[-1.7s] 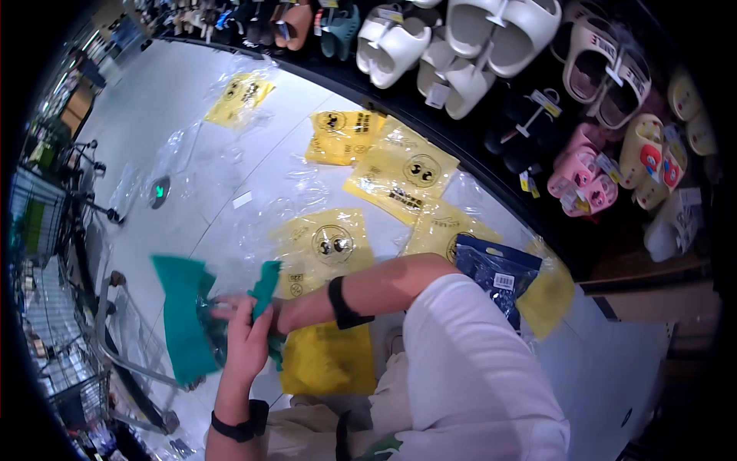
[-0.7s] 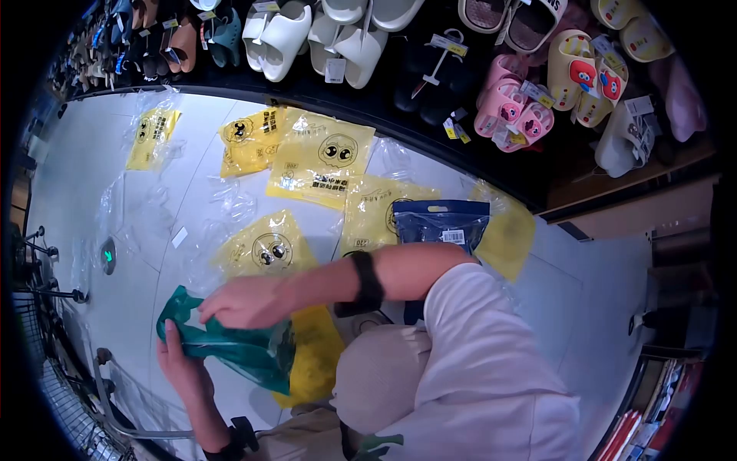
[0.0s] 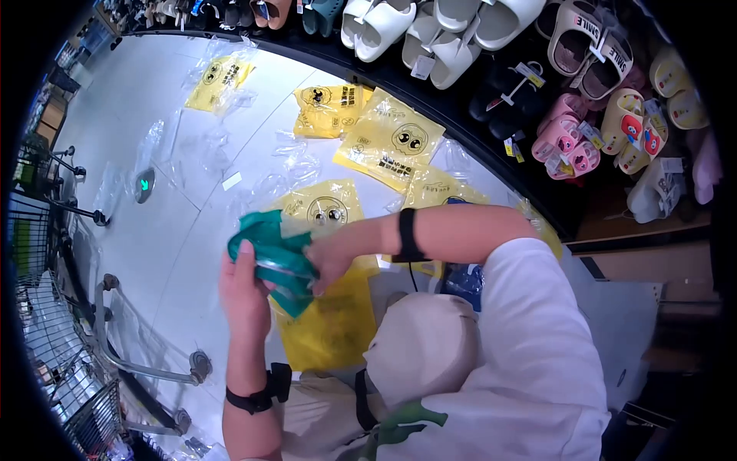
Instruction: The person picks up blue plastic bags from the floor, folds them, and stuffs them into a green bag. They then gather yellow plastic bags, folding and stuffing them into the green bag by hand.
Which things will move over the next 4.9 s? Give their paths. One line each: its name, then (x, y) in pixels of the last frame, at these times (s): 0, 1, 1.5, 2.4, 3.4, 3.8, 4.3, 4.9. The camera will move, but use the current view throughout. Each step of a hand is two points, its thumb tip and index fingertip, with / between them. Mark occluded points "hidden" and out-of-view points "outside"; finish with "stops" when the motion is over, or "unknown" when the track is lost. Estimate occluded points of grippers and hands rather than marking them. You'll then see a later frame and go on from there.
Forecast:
green plastic bag: (274, 259) (510, 172) (494, 185) stops
bright yellow bag with handle: (328, 323) (328, 323) (328, 323) (328, 323) (337, 322) (350, 288) (301, 274) (293, 316)
pale yellow printed bag: (541, 228) (541, 228) (530, 247) (590, 262) (388, 289) (372, 262) (318, 269) (296, 329)
left hand: (244, 241)/(257, 234) (263, 251)/(267, 257) (280, 302)/(253, 292) (261, 287)/(253, 288) (315, 296)/(316, 295) (321, 281)/(314, 276) (285, 289)/(274, 294) (268, 311)/(272, 310)
right hand: (325, 291)/(311, 278) (530, 193)/(534, 184) (544, 252)/(551, 252) (607, 269)/(612, 269) (460, 304)/(451, 298) (439, 238)/(430, 232) (367, 216)/(346, 215) (327, 294)/(310, 287)

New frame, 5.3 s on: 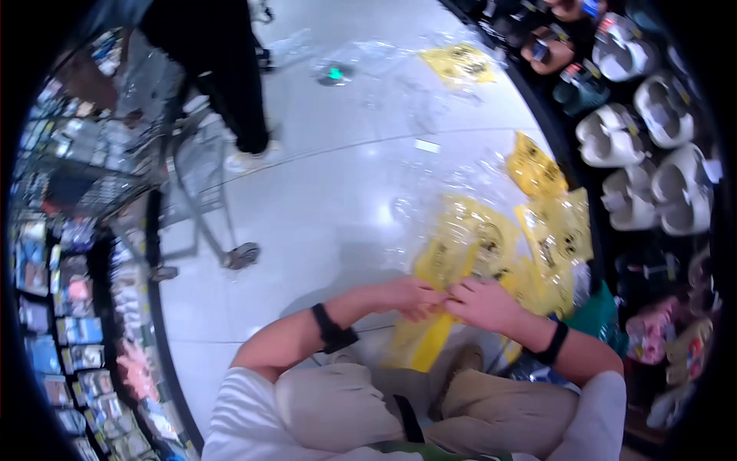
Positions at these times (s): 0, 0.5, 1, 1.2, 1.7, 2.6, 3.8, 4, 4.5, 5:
bright yellow bag with handle: (424, 328) (432, 298) (407, 292) (403, 282) (413, 252) (395, 276) (389, 287) (391, 282) (384, 282) (382, 278)
pale yellow printed bag: (518, 305) (505, 328) (489, 306) hidden hidden hidden hidden hidden hidden hidden
pale yellow printed bag: (470, 240) (470, 240) (470, 240) (470, 240) (470, 240) (470, 240) (488, 256) (529, 242) (509, 368) (518, 348)
left hand: (443, 297)/(437, 303) (413, 272)/(412, 274) (445, 285)/(440, 281) (455, 297)/(455, 292) (455, 297)/(454, 293) (434, 274)/(439, 278) (378, 274)/(375, 281) (388, 268)/(383, 275) (383, 272)/(379, 277) (380, 265)/(377, 270)
right hand: (461, 309)/(453, 303) (465, 319)/(457, 307) (462, 277)/(452, 284) (436, 298)/(428, 303) (413, 259)/(406, 258) (408, 291)/(402, 285) (523, 270)/(541, 247) (562, 260)/(573, 257) (522, 352)/(511, 347) (535, 326)/(532, 324)

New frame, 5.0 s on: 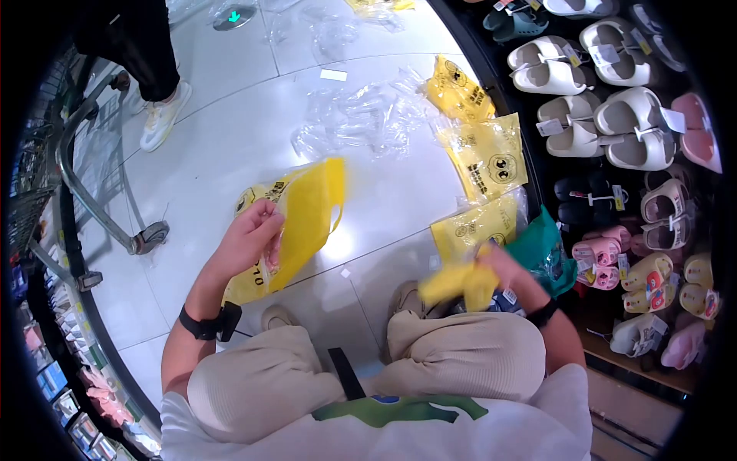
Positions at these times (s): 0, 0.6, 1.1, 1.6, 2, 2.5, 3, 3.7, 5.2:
bright yellow bag with handle: (288, 227) (327, 252) (329, 277) (320, 272) (334, 243) (337, 206) (367, 206) (369, 204) (393, 189)
pale yellow printed bag: (461, 282) (289, 240) hidden hidden hidden hidden hidden hidden hidden
pale yellow printed bag: (474, 230) (474, 230) (474, 230) (474, 230) (474, 230) (474, 230) (478, 233) (524, 234) (378, 229)
left hand: (281, 213)/(279, 219) (286, 202)/(284, 211) (312, 223)/(306, 234) (315, 205)/(311, 215) (314, 200)/(314, 212) (309, 167)/(307, 179) (335, 178)/(332, 188) (337, 174)/(333, 187) (361, 188)/(361, 196)
right hand: (476, 258)/(472, 254) (300, 231)/(290, 231) (309, 254)/(308, 247) (307, 282)/(294, 270) (324, 262)/(309, 244) (463, 201)/(475, 183) (481, 265)/(502, 249) (545, 239)/(545, 231) (401, 211)/(388, 205)

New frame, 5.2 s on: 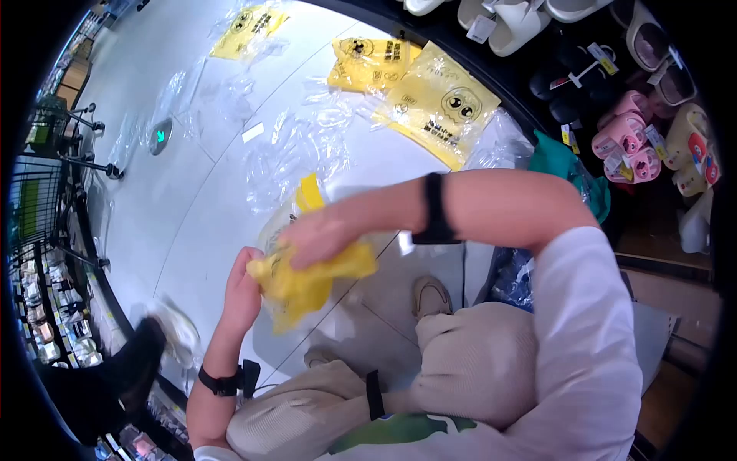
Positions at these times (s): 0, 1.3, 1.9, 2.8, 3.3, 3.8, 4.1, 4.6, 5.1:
bright yellow bag with handle: (297, 236) (194, 164) (257, 119) (179, 199) (178, 165) (204, 174) (207, 153) (211, 138) (214, 148)
pale yellow printed bag: (440, 106) (440, 106) (440, 106) (440, 106) (440, 106) (425, 106) (446, 129) (468, 46) (376, 64)
deep yellow printed bag: (371, 65) (371, 65) (371, 65) (371, 65) (371, 65) (371, 65) (371, 65) (371, 65) (359, 76)
left hand: (264, 257)/(268, 264) (233, 165)/(233, 175) (283, 83)/(282, 95) (173, 148)/(176, 155) (159, 137)/(155, 154) (175, 182)/(169, 193) (179, 156)/(174, 166) (188, 144)/(188, 155) (196, 157)/(196, 166)
right hand: (300, 262)/(298, 255) (236, 176)/(230, 177) (320, 178)/(321, 180) (197, 204)/(197, 200) (191, 149)/(188, 152) (429, 96)/(432, 51) (448, 109)/(462, 88) (474, 35)/(466, 37) (363, 79)/(386, 49)

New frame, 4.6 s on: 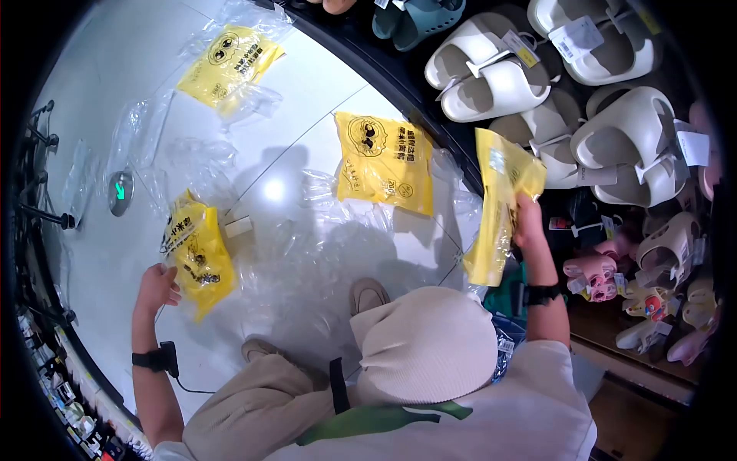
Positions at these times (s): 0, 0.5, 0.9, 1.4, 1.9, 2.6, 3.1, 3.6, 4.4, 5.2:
bright yellow bag with handle: (198, 254) (202, 262) (193, 260) (180, 271) (189, 273) (203, 239) (205, 249) (227, 244) (244, 258) (231, 246)
pale yellow printed bag: (501, 202) (387, 166) (410, 156) (191, 241) (229, 216) hidden hidden hidden hidden hidden
deep yellow printed bag: (383, 161) (363, 171) (377, 140) (222, 240) (240, 203) hidden hidden hidden hidden hidden
left hand: (173, 265)/(173, 274) (185, 278)/(185, 284) (181, 274)/(182, 285) (161, 257)/(168, 258) (160, 269)/(163, 266) (208, 256)/(214, 263) (190, 262)/(196, 266) (214, 281)/(214, 280) (223, 243)/(206, 212) (194, 248)/(191, 244)
right hand: (511, 191)/(501, 183) (369, 180)/(399, 143) (401, 152)/(408, 143) (196, 233)/(185, 207) (204, 248)/(210, 240) (210, 273)/(212, 277) (207, 250)/(212, 249) (214, 283)/(208, 268) (245, 280)/(233, 275) (228, 270)/(230, 259)

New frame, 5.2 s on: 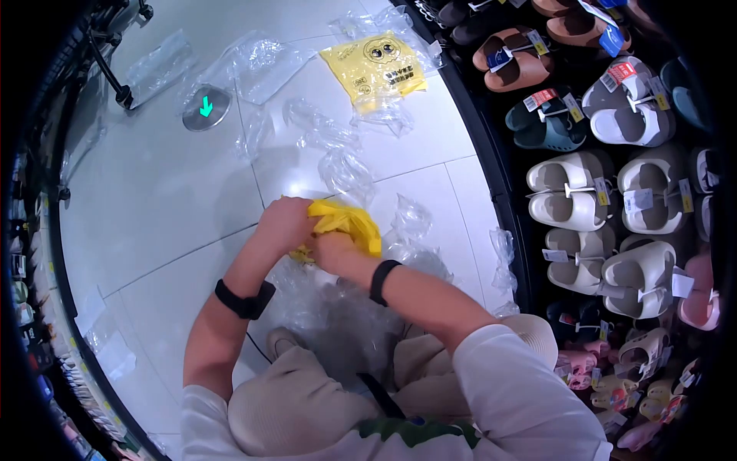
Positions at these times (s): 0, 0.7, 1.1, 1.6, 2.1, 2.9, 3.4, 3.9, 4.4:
bright yellow bag with handle: (340, 233) (296, 204) (291, 215) (291, 220) (318, 234) (330, 238) (348, 241) (335, 227) (329, 216)
pale yellow printed bag: (374, 69) (374, 69) (374, 69) (373, 79) (417, 191) (452, 208) (399, 241) (345, 229) (346, 225)
left hand: (316, 217)/(307, 210) (262, 195)/(264, 197) (248, 219)/(249, 218) (252, 223)/(253, 225) (277, 230)/(278, 235) (295, 233)/(297, 232) (318, 231)/(323, 234) (298, 235)/(298, 230) (301, 226)/(297, 231)
right hand: (312, 252)/(316, 242) (331, 177)/(322, 189) (353, 104)/(363, 99) (399, 85)/(399, 78) (432, 221)/(438, 197) (458, 206)/(458, 194) (404, 233)/(400, 212) (301, 252)/(295, 230) (313, 251)/(300, 224)

